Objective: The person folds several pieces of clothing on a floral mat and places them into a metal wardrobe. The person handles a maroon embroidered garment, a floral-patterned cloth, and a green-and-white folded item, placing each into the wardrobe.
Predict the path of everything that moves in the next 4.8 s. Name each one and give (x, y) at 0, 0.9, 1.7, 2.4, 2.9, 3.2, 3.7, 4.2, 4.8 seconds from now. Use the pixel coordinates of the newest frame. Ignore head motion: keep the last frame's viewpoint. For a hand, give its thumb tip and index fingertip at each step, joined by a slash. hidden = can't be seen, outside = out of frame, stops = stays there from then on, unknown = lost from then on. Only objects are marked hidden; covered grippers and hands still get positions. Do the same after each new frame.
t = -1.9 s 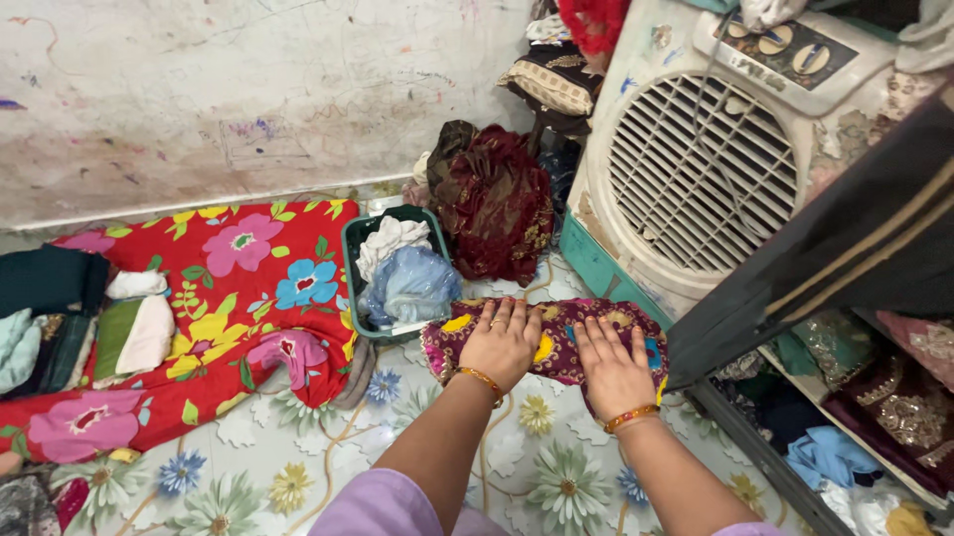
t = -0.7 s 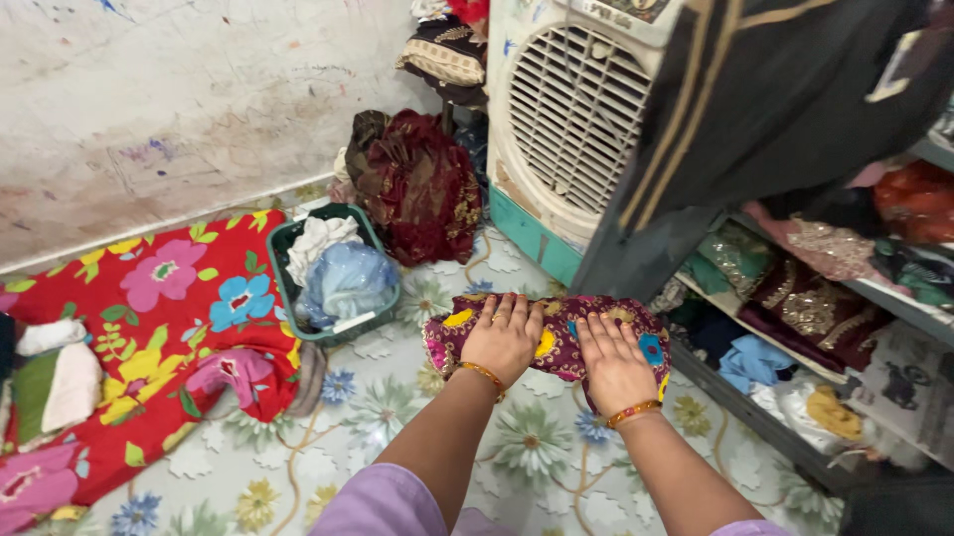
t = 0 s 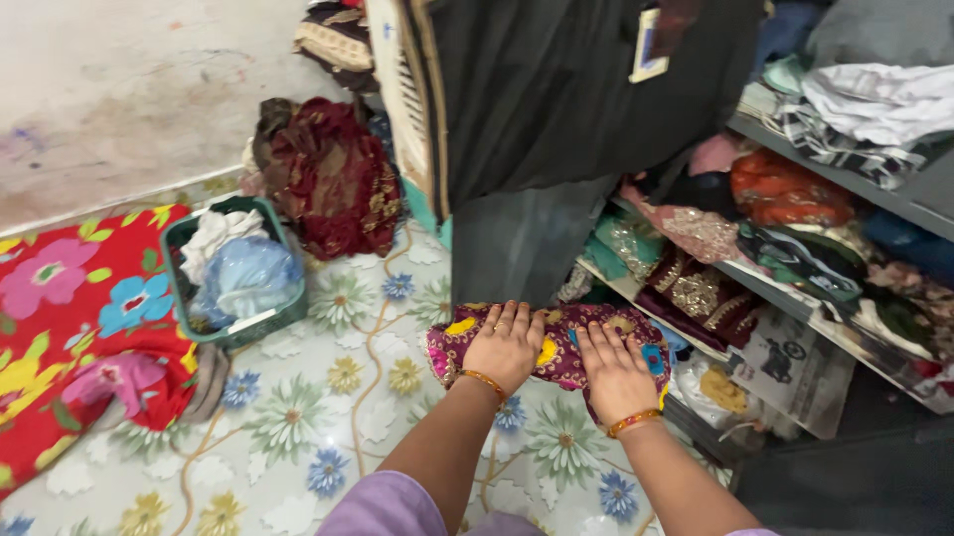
maroon garment with embroidered flowers: (555, 344) (656, 302) (599, 302) (647, 263) (687, 267) (678, 258) (625, 235) (633, 244) (625, 235)
left hand: (532, 340)/(534, 309) (633, 304)/(635, 278) (585, 304)/(586, 284) (627, 257)/(630, 242) (675, 252)/(672, 252) (678, 229)/(681, 221) (608, 251)/(616, 211) (635, 247)/(626, 217) (622, 269)/(613, 236)
right hand: (597, 368)/(585, 331) (686, 325)/(673, 294) (621, 318)/(613, 296) (674, 274)/(665, 251) (721, 277)/(718, 252) (694, 257)/(699, 233) (632, 259)/(641, 232) (644, 233)/(646, 214) (626, 263)/(639, 237)

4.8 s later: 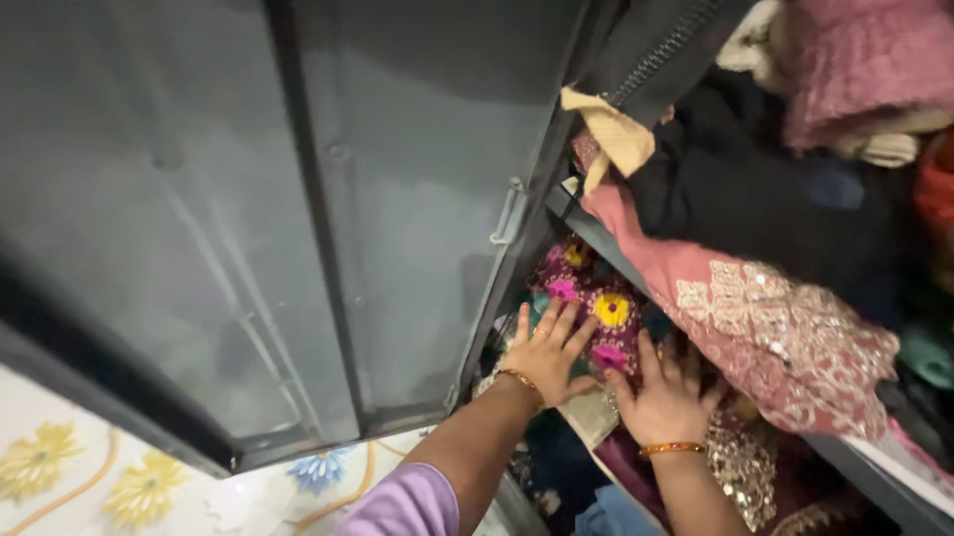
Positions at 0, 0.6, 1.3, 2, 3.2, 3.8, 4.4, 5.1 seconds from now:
maroon garment with embroidered flowers: (614, 320) (658, 331) stops
left hand: (597, 386)/(592, 317) (508, 450)/(513, 373) (535, 425)/(530, 350) outside/(864, 368) unknown
right hand: (610, 375)/(646, 332) (558, 435)/(576, 386) (575, 437)/(601, 381) outside unknown

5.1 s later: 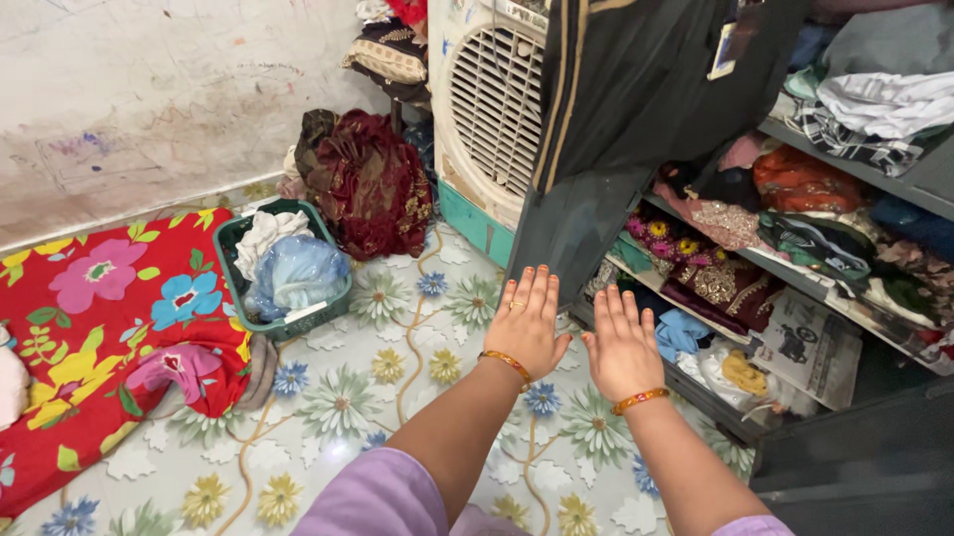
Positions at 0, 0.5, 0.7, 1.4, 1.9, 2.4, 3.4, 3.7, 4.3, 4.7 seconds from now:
left hand: (567, 337)/(549, 276) (463, 322)/(449, 260) (428, 322)/(413, 260) (376, 313)/(358, 256) (305, 314)/(293, 257) (273, 315)/(261, 259) (227, 293)/(208, 241) (183, 290)/(165, 239) (118, 284)/(97, 232) (96, 271)/(64, 220)
right hand: (587, 334)/(602, 294) (485, 319)/(502, 280) (453, 318)/(472, 279) (398, 307)/(414, 266) (332, 306)/(347, 268) (303, 310)/(321, 268) (263, 290)/(277, 249) (218, 289)/(236, 248) (157, 278)/(172, 237) (136, 267)/(145, 227)

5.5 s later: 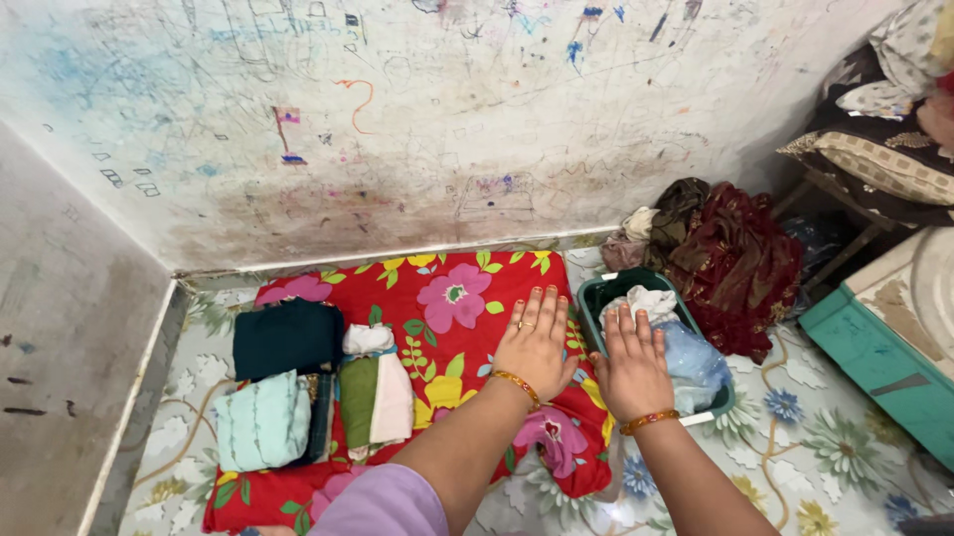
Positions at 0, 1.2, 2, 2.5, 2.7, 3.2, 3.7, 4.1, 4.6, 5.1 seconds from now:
left hand: (575, 361)/(558, 297) (502, 329)/(474, 274) (401, 365)/(379, 319) (416, 365)/(397, 330) (421, 366)/(403, 335) (413, 389)/(395, 360) (405, 405)/(391, 383) (406, 423)/(387, 401) (401, 419)/(371, 399) (407, 417)/(407, 410)
right hand: (595, 355)/(613, 313) (521, 315)/(531, 274) (426, 344)/(436, 309) (430, 350)/(434, 322) (433, 358)/(435, 334) (413, 378)/(415, 354) (407, 400)/(409, 373) (412, 413)/(417, 385) (419, 413)/(433, 381) (431, 403)/(452, 399)

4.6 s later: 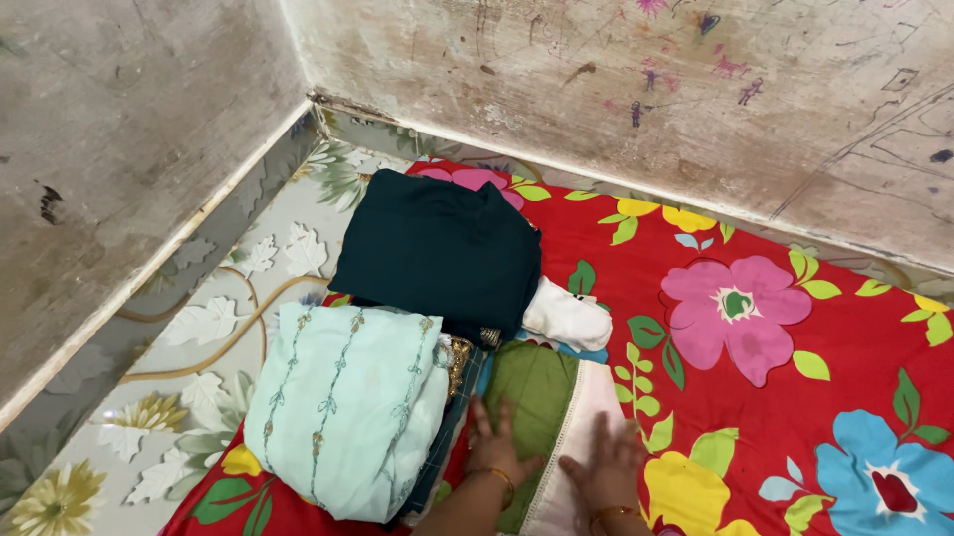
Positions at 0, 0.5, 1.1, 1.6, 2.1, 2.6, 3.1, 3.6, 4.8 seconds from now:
green-and-white folded garment: (555, 429) (575, 448) (635, 425) outside hidden hidden hidden hidden hidden
left hand: (541, 461)/(498, 394) (549, 461)/(544, 442) (582, 404)/(576, 386) (671, 367)/(657, 357) outside unknown
right hand: (563, 459)/(606, 416) (591, 454)/(619, 461) (632, 428)/(687, 382) (737, 405)/(760, 351) outside unknown

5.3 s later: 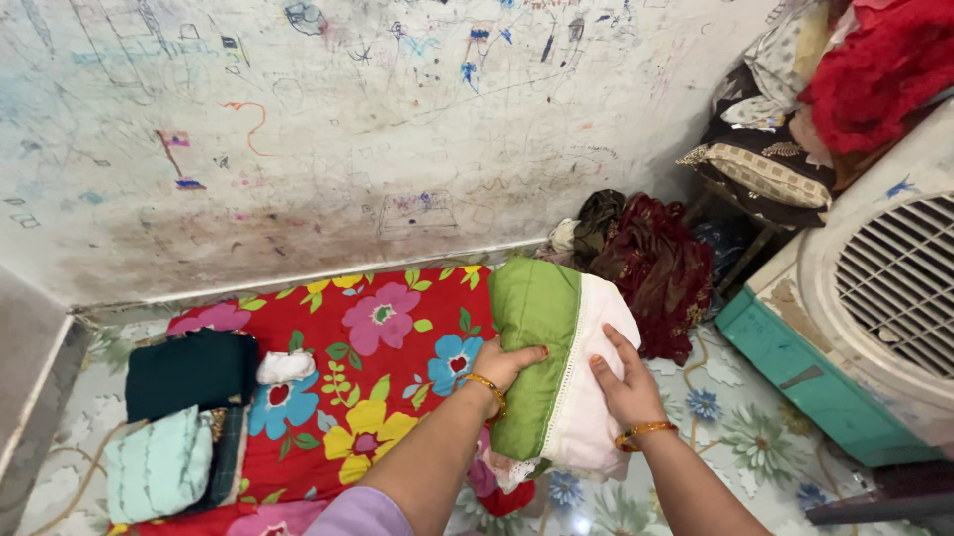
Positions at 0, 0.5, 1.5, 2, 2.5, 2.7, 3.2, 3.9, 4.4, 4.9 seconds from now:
green-and-white folded garment: (562, 368) (634, 380) (690, 407) (762, 429) (786, 442) (798, 447) (887, 479) (938, 508) (946, 515) outside
left hand: (544, 350)/(541, 339) (618, 364)/(606, 355) (678, 388)/(666, 379) (753, 412)/(735, 398) (779, 425)/(757, 411) (792, 429)/(771, 414) (884, 464)/(851, 441) (934, 495)/(893, 471) (943, 501)/(908, 478) outside
right hand: (592, 357)/(605, 326) (665, 368)/(672, 334) (726, 397)/(733, 364) (796, 415)/(797, 378) (821, 435)/(826, 397) (835, 442)/(843, 404) (921, 470)/(925, 425) outside outside outside

